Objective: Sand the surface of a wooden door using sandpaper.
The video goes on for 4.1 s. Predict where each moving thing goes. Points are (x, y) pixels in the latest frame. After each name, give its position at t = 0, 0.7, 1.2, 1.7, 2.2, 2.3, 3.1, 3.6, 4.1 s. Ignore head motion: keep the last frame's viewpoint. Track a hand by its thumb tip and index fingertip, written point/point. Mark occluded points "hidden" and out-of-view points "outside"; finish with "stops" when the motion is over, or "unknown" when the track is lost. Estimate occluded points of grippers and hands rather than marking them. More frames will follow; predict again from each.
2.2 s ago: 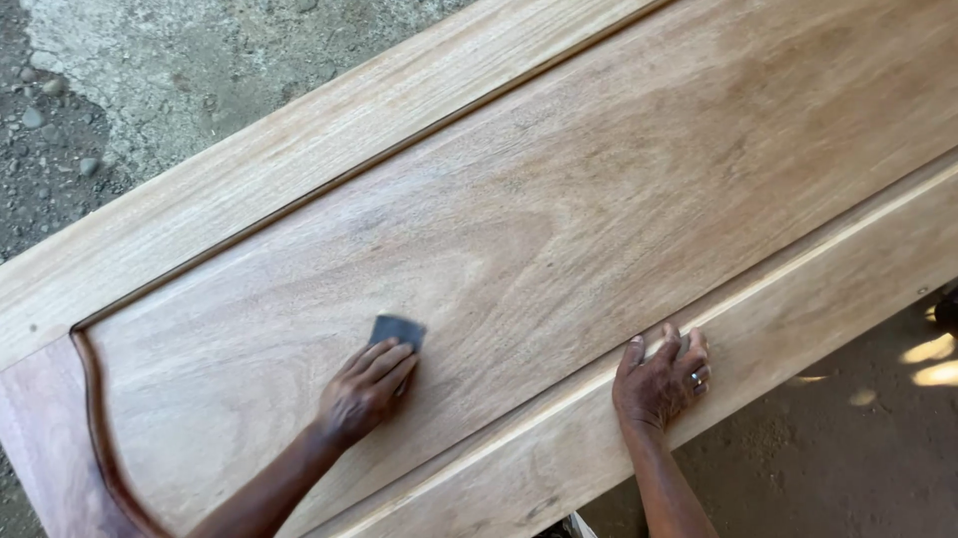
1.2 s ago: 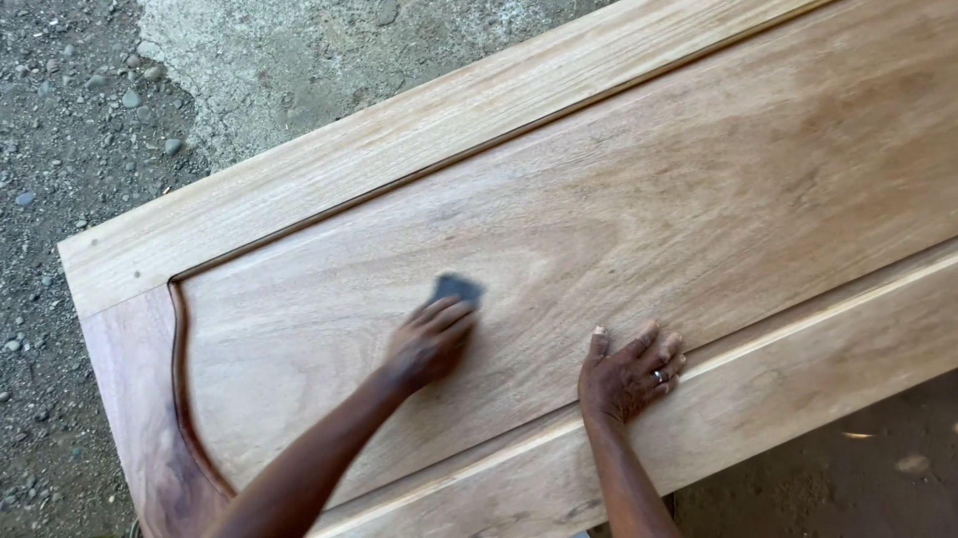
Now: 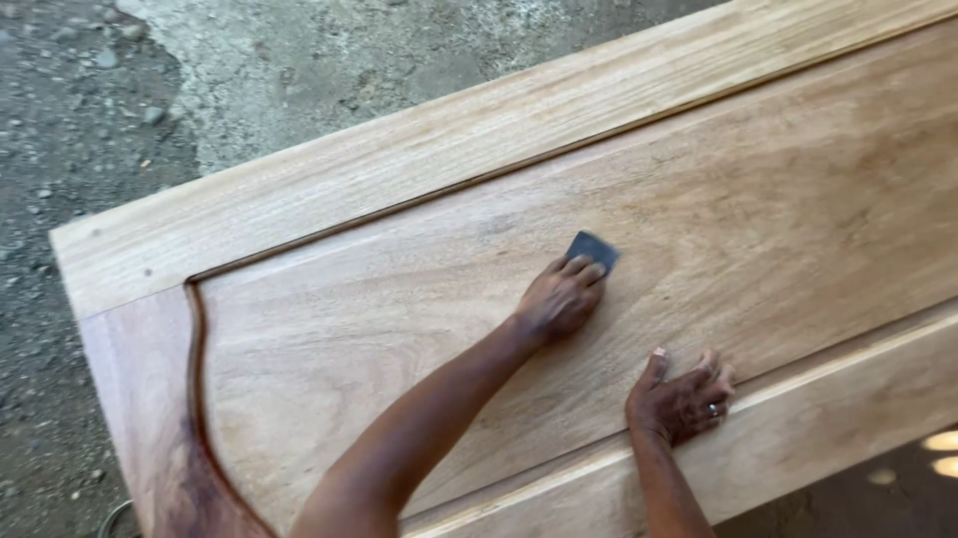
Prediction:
dark gray sandpaper piece: (590, 254) (532, 226) (312, 415) (554, 321) (337, 320) (446, 268) (436, 229) (234, 321) (525, 197)
left hand: (594, 294)/(595, 283) (544, 267)/(552, 245) (325, 462)/(333, 429) (562, 363)/(572, 345) (371, 342)/(362, 334) (470, 298)/(465, 276) (466, 249)/(464, 242) (270, 320)/(263, 317) (538, 218)/(534, 207)

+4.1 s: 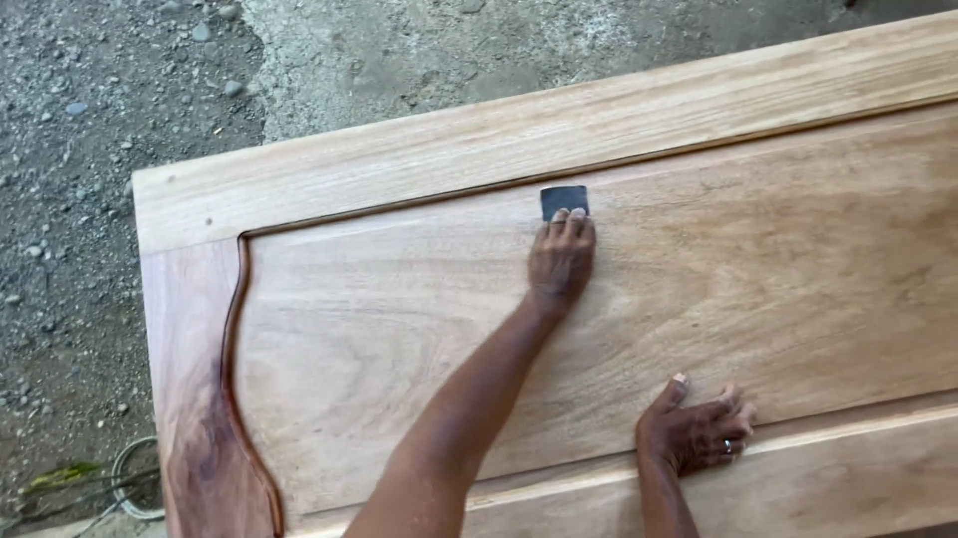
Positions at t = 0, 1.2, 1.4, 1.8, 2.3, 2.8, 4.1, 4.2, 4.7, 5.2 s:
dark gray sandpaper piece: (564, 206) (286, 237) (357, 220) (485, 194) (399, 222) (437, 285) (633, 194) (667, 189) (407, 258) (666, 194)
left hand: (573, 229)/(571, 217) (313, 249)/(312, 246) (390, 233)/(385, 238) (504, 218)/(503, 220) (427, 235)/(417, 236) (455, 323)/(454, 307) (651, 227)/(647, 219) (684, 224)/(681, 214) (449, 247)/(443, 254) (672, 220)/(665, 211)
right hand: (680, 376)/(737, 390) (679, 375)/(734, 391) (683, 373)/(741, 388) (680, 377)/(737, 391) (683, 373)/(742, 383) (685, 379)/(747, 389) (902, 328)/outside (902, 328)/outside (876, 325)/(928, 368) (909, 332)/outside

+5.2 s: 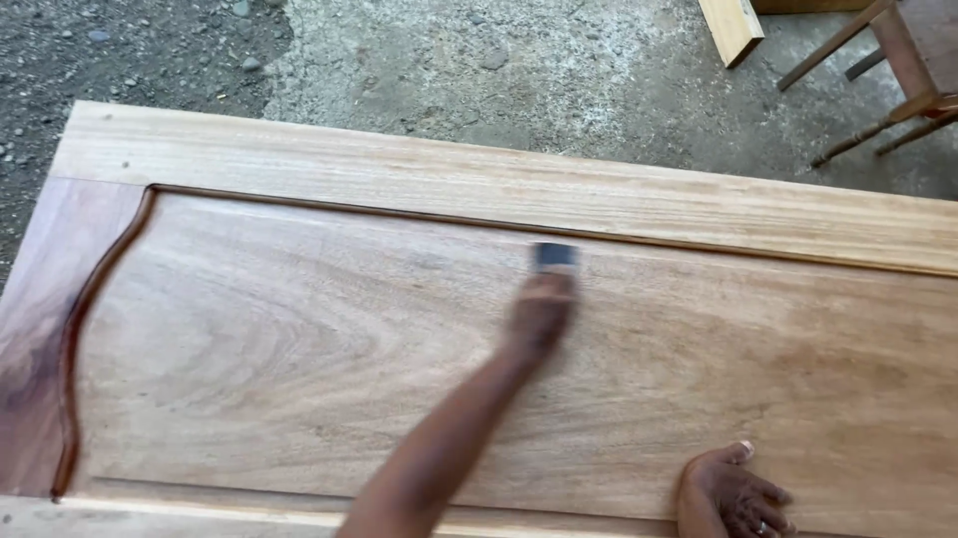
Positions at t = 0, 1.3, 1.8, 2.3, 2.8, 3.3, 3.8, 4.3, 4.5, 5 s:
dark gray sandpaper piece: (555, 260) (461, 288) (389, 312) (599, 299) (330, 258) (572, 243) (581, 231) (484, 228) (511, 230) (579, 241)
left hand: (554, 286)/(551, 276) (500, 313)/(495, 309) (415, 347)/(408, 330) (614, 337)/(612, 324) (379, 256)/(360, 262) (562, 272)/(566, 259) (587, 257)/(585, 254) (501, 264)/(502, 248) (525, 263)/(529, 244) (577, 271)/(581, 261)
right hand: (751, 460)/(794, 519) (728, 441)/(769, 497) (735, 444)/(780, 502) (726, 446)/(771, 505) (720, 447)/(764, 506) (721, 449)/(767, 511) (718, 445)/(760, 505) (719, 452)/(763, 511) stops

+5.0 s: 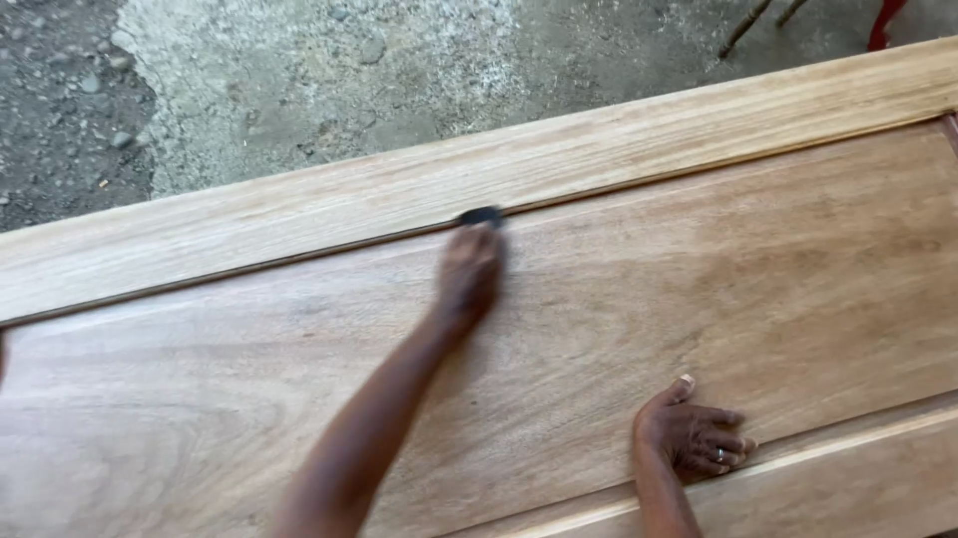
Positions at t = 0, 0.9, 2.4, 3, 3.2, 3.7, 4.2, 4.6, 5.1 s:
dark gray sandpaper piece: (481, 220) (408, 230) (487, 215) (227, 268) (295, 251) (202, 287) (517, 213) (240, 353) (502, 409)
left hand: (489, 250)/(490, 239) (420, 254)/(425, 237) (503, 231)/(503, 225) (251, 281)/(239, 287) (321, 264)/(316, 268) (222, 286)/(216, 286) (514, 238)/(510, 236) (280, 369)/(265, 354) (493, 442)/(493, 422)

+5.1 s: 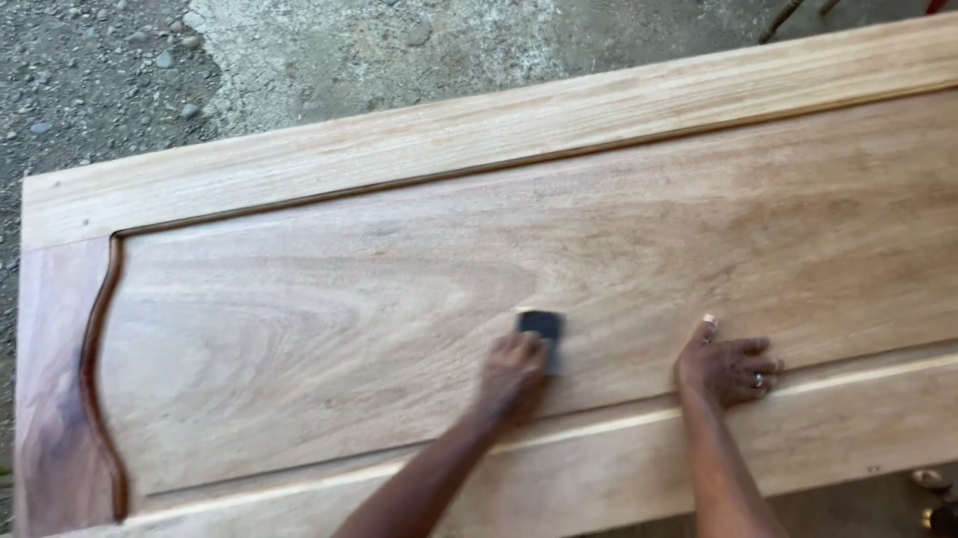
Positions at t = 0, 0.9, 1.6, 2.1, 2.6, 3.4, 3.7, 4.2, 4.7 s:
dark gray sandpaper piece: (539, 330) (496, 401) (628, 380) (507, 405) (474, 417) (488, 416) (582, 396) (528, 409) (683, 371)
left hand: (530, 359)/(530, 341) (471, 444)/(492, 421) (607, 418)/(610, 406) (499, 434)/(518, 414) (460, 440)/(488, 420) (479, 432)/(502, 419) (578, 419)/(587, 408) (519, 429)/(536, 413) (677, 409)/(674, 401)
right hand: (717, 319)/(780, 350) (670, 424)/(726, 432) (669, 428)/(725, 436) (671, 423)/(727, 430) (671, 423)/(728, 430) (670, 423)/(726, 431) (676, 421)/(733, 434) (681, 425)/(728, 430) (684, 426)/(738, 438)

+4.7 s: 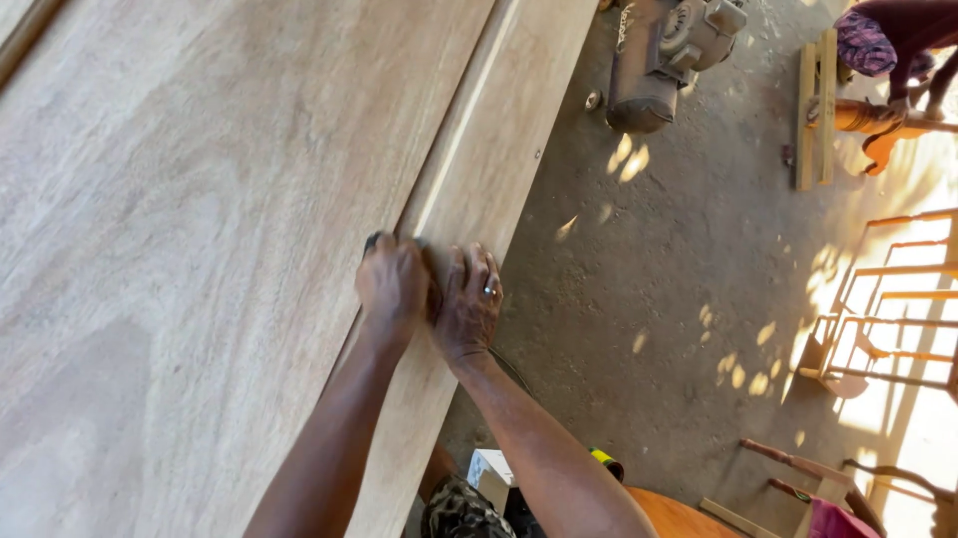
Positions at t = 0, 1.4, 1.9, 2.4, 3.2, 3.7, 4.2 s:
dark gray sandpaper piece: (380, 242) (353, 328) (305, 446) (380, 246) (406, 217) (348, 372) (366, 317)
left hand: (408, 274)/(402, 269) (386, 342)/(375, 335) (327, 459)/(318, 436) (417, 273)/(404, 263) (435, 256)/(424, 230) (376, 388)/(368, 360) (396, 344)/(389, 311)
right hand: (422, 281)/(457, 247) (421, 290)/(448, 252) (424, 288)/(445, 252) (413, 295)/(449, 253) (427, 292)/(454, 254) (443, 283)/(455, 250) (438, 285)/(454, 252)

